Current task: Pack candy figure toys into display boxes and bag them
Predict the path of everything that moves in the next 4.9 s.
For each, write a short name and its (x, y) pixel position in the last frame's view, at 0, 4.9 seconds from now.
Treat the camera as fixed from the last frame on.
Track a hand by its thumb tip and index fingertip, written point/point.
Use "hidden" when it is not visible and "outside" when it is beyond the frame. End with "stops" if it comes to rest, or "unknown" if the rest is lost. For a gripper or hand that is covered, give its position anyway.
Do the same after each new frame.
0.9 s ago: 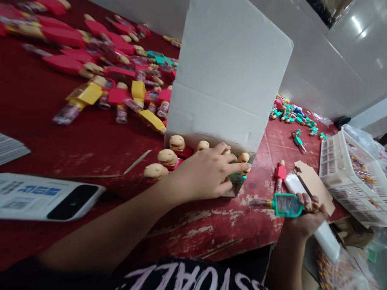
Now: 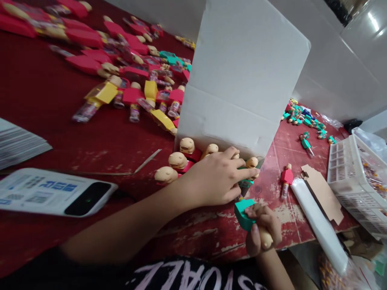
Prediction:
printed cardboard display box: (227, 129) (275, 194)
left hand: (239, 185)/(257, 173) (225, 190)/(221, 190)
right hand: (254, 223)/(252, 226) (272, 229)/(274, 235)

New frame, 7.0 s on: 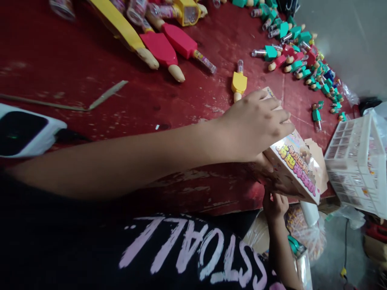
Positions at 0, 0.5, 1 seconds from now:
printed cardboard display box: (285, 157) (269, 140) (270, 146)
left hand: (297, 147)/(288, 133) (222, 86)/(242, 96) (237, 85)/(250, 88)
right hand: (268, 186)/(266, 189) (266, 182)/(261, 179) (284, 194)/(277, 190)

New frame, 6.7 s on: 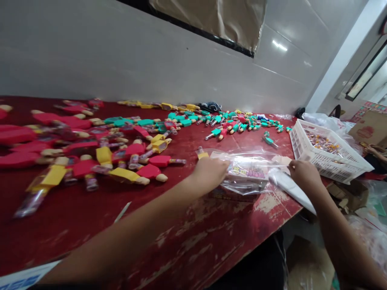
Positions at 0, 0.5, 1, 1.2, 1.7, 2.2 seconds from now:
clear plastic bag: (249, 171) (249, 133) (240, 157) (238, 158) (236, 163) (236, 164)
left hand: (227, 171)/(225, 168) (223, 123)/(223, 125) (216, 159)/(213, 155) (209, 158)/(208, 159) (205, 176)/(201, 175) (198, 190)/(203, 189)
right hand: (290, 166)/(289, 167) (281, 139)/(277, 140) (275, 170)/(271, 171) (275, 178)/(271, 179) (273, 186)/(267, 188) (267, 197)/(260, 198)

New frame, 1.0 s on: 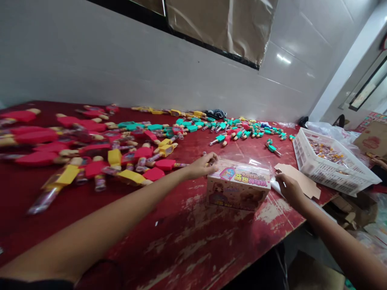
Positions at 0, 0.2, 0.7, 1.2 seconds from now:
clear plastic bag: (243, 164) (242, 165) (239, 170) (238, 171)
left hand: (220, 165)/(217, 161) (213, 164)/(212, 165) (209, 182)/(204, 180) (201, 196)/(205, 195)
right hand: (278, 179)/(274, 179) (278, 186)/(274, 187) (276, 195)/(270, 197) (269, 206)/(262, 207)

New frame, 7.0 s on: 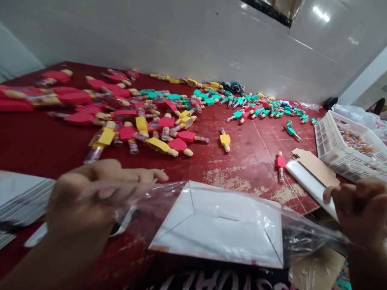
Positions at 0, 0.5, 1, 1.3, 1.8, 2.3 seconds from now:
printed cardboard display box: (223, 226) (219, 233) (243, 204) (256, 157) (248, 179) (248, 179)
clear plastic bag: (227, 222) (219, 231) (242, 187) (254, 158) (244, 180) (244, 180)
right hand: outside/(351, 204) (341, 264)/(327, 271) (317, 143)/(311, 156) (325, 148)/(315, 157) (284, 193)/(284, 206) unknown

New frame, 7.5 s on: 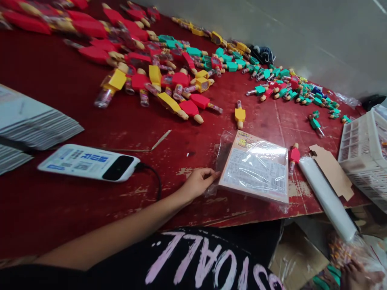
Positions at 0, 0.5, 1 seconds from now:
left hand: (223, 174)/(217, 182) (213, 173)/(208, 167) (248, 194)/(252, 185)

